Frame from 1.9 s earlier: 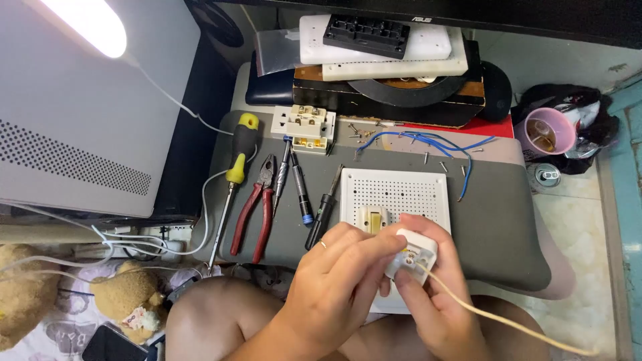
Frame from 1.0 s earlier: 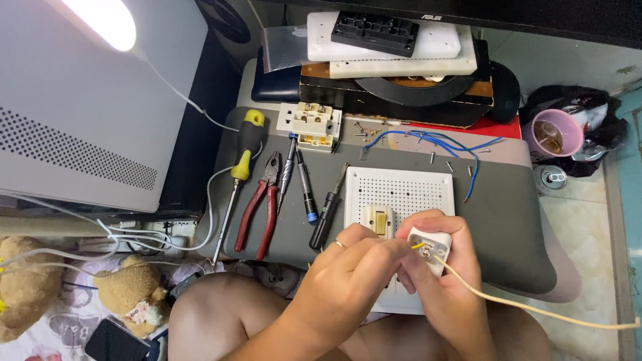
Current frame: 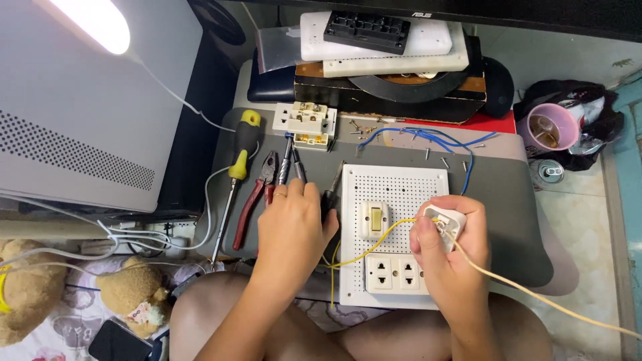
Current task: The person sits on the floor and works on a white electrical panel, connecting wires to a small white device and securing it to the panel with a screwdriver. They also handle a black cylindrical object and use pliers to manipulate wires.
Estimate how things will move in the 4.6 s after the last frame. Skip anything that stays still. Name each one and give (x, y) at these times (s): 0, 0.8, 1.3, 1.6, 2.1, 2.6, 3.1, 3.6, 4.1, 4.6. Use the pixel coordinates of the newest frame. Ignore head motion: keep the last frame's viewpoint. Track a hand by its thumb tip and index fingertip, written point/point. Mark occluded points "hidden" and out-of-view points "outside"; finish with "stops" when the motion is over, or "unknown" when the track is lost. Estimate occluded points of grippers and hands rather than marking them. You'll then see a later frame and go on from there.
small white switch with green rocker: (442, 227) (462, 225) (456, 226) (459, 225) (461, 226) (462, 226) (458, 225) stops
black-handled screwdriver: (330, 199) (413, 242) (404, 244) (411, 242) (424, 243) (413, 241) (411, 242) stops
yellow wire: (375, 246) (404, 220) (400, 221) (402, 220) (404, 220) (401, 222) (401, 220) (401, 221) (398, 223) (404, 217)
cream white wire: (542, 298) (500, 315) (485, 315) (469, 307) (467, 304) (466, 303) (464, 303) (457, 302) stops
left hand: (331, 212)/(310, 208) (378, 262)/(377, 251) (375, 265)/(368, 255) (383, 264)/(383, 245) (394, 260)/(397, 248) (381, 254)/(381, 234) (389, 265)/(384, 245) (387, 258)/(389, 253) (391, 251)/(390, 252) (396, 261)/(395, 238)
right hand: (425, 219)/(434, 211) (442, 218)/(454, 209) (438, 220)/(450, 208) (442, 216)/(455, 205) (443, 217)/(457, 207) (444, 219)/(456, 207) (440, 218)/(451, 206) (438, 219)/(449, 207) (437, 219)/(445, 206) (441, 216)/(451, 204)

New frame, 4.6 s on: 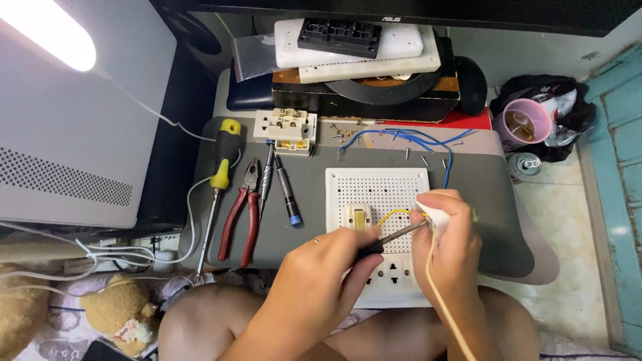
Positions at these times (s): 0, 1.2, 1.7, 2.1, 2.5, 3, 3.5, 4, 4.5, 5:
small white switch with green rocker: (433, 221) (429, 224) (444, 224) (442, 227) (428, 221) (478, 210) (481, 230) (416, 206) (346, 166) (340, 167)
black-handled screwdriver: (378, 244) (385, 247) (390, 247) (385, 249) (390, 244) (249, 181) (243, 192) stops
yellow wire: (383, 218) (394, 221) (404, 221) (409, 224) (400, 218) (400, 220) (471, 174) (448, 166) (380, 150) (409, 157)
cream white wire: (437, 296) (438, 317) (483, 352) (476, 349) (460, 329) (569, 256) (421, 317) (314, 303) (277, 274) (266, 274)
left hand: (375, 261)/(373, 239) (383, 257)/(395, 248) (378, 267)/(416, 243) (403, 260)/(405, 250) (385, 257)/(410, 247) (236, 195)/(240, 161) (372, 220)/(372, 190) (402, 214)/(418, 178) (329, 172)/(334, 137) (321, 173)/(329, 137)
right hand: (419, 214)/(427, 202) (418, 221)/(421, 208) (434, 213)/(434, 205) (434, 217)/(432, 209) (420, 213)/(417, 206) (456, 210)/(465, 181) (473, 247)/(489, 187) (417, 241)/(420, 190) (409, 240)/(380, 230) (414, 228)/(380, 230)

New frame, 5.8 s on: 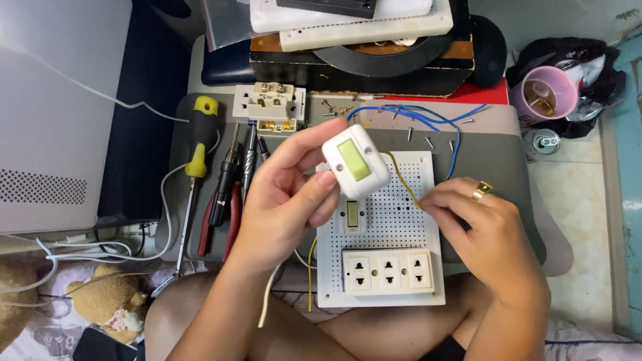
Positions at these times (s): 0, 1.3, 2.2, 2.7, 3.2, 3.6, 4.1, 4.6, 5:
small white switch with green rocker: (356, 161) (363, 161) (351, 159) (349, 157) (344, 160) (377, 192) (353, 196) (337, 185) (338, 188)
yellow wire: (403, 182) (439, 162) (428, 173) (430, 175) (423, 183) (448, 199) (440, 199) (428, 177) (427, 178)
cream white wire: (267, 294) (283, 289) (271, 264) (270, 270) (276, 279) (349, 213) hidden hidden hidden
left hand: (331, 175)/(342, 125) (341, 175)/(347, 130) (340, 179)/(354, 131) (337, 182)/(346, 174) (345, 170)/(342, 182) (393, 225)/(389, 178) (370, 223)/(358, 172) (349, 206)/(349, 172) (349, 209)/(348, 174)
right hand: (428, 205)/(427, 207) (436, 182)/(432, 186) (428, 197)/(434, 201) (423, 196)/(426, 200) (423, 194)/(431, 201) (417, 204)/(416, 204) (401, 219)/(407, 213) (403, 202)/(410, 199) (409, 197)/(419, 198)

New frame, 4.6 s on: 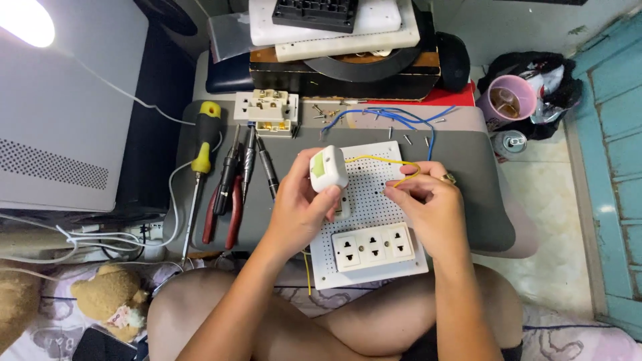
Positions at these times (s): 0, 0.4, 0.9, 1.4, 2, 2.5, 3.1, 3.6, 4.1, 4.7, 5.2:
small white switch with green rocker: (327, 169) (328, 172) (331, 177) (330, 179) (318, 186) (324, 191) (318, 196) (363, 213) (355, 222) (403, 208) (409, 201)
white perforated electrical panel with sockets: (364, 213) (358, 214) (359, 213) (359, 214) (357, 213) (353, 215) (356, 220) (362, 199) (362, 198) (357, 201) (354, 200)
yellow wire: (405, 163) (404, 163) (402, 175) (400, 173) (377, 177) (377, 191) (368, 187) (392, 193) (386, 202) (389, 198) (391, 195)
cream white wire: hidden hidden hidden hidden hidden hidden hidden (234, 197) (227, 180) (263, 211) (360, 205)
left hand: (338, 186)/(338, 160) (338, 188)/(336, 161) (344, 196)/(337, 158) (345, 199)/(324, 156) (338, 210)/(316, 157) (338, 213)/(333, 161) (334, 220)/(319, 171) (370, 242)/(357, 184) (363, 250)/(351, 195) (384, 214)/(395, 184) (313, 208)/(329, 196)
right hand: (387, 189)/(393, 187) (391, 183)/(399, 185) (387, 190)/(390, 187) (383, 197)/(387, 192) (376, 212)/(383, 192) (387, 219)/(390, 184) (388, 202)/(384, 176) (414, 193)/(396, 174) (397, 196)/(390, 195) (370, 227)/(390, 192) (407, 192)/(398, 190)

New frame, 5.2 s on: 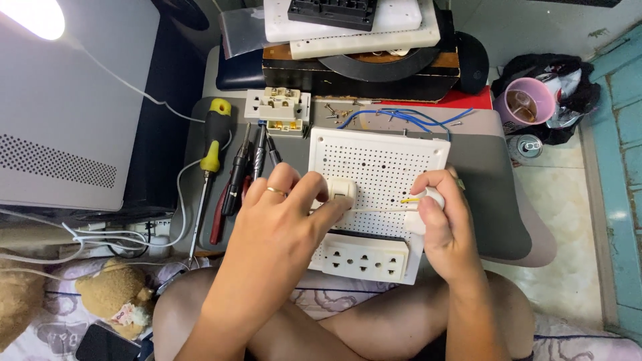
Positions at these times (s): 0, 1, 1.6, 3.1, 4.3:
small white switch with green rocker: (426, 208) (426, 209) (427, 210) (456, 225) (477, 207)
white perforated electrical panel with sockets: (372, 206) (373, 206) (376, 208) (387, 238) (409, 234)
yellow wire: (408, 201) (412, 200) (411, 202) (440, 215) (458, 205)
cream white wire: (376, 211) (397, 226) (417, 228) (428, 241) (316, 285)
left hand: (329, 214)/(346, 201) (379, 218)/(378, 223) (396, 208)/(395, 217) (295, 161)/(297, 162) (348, 240)/(348, 231)
right hand: (425, 198)/(415, 195) (428, 195)/(413, 195) (432, 190)/(414, 193) (470, 202)/(453, 210) (492, 179)/(473, 198)

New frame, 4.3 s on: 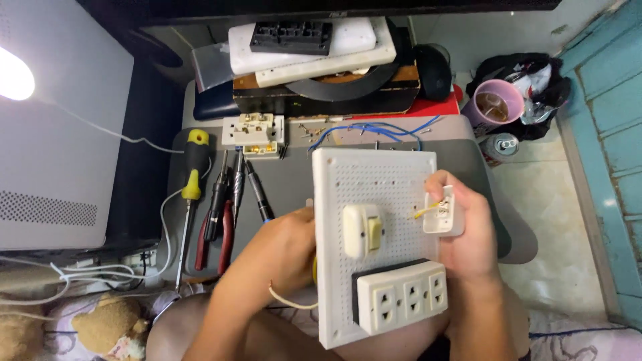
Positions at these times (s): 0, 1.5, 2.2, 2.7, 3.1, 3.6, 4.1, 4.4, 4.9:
small white switch with green rocker: (442, 212) (373, 226) (364, 219) (360, 218) stops
white perforated electrical panel with sockets: (381, 244) (354, 235) (343, 243) stops
black cylindrical object: hidden (473, 204) (473, 204) (463, 202) (591, 327) hidden hidden hidden hidden
cream white wire: (291, 303) (416, 316) stops
left hand: (324, 254)/(324, 246) (376, 246)/(372, 202) (374, 242)/(358, 207) (369, 240)/(355, 204) (369, 239)/(352, 206) (360, 240)/(357, 204) (363, 240)/(357, 205) (364, 240)/(359, 206) (356, 241)/(354, 203)
right hand: (453, 184)/(438, 203) (375, 205)/(385, 197) (376, 244)/(389, 199) (448, 223)/(462, 181) outside/(583, 289) outside outside outside outside

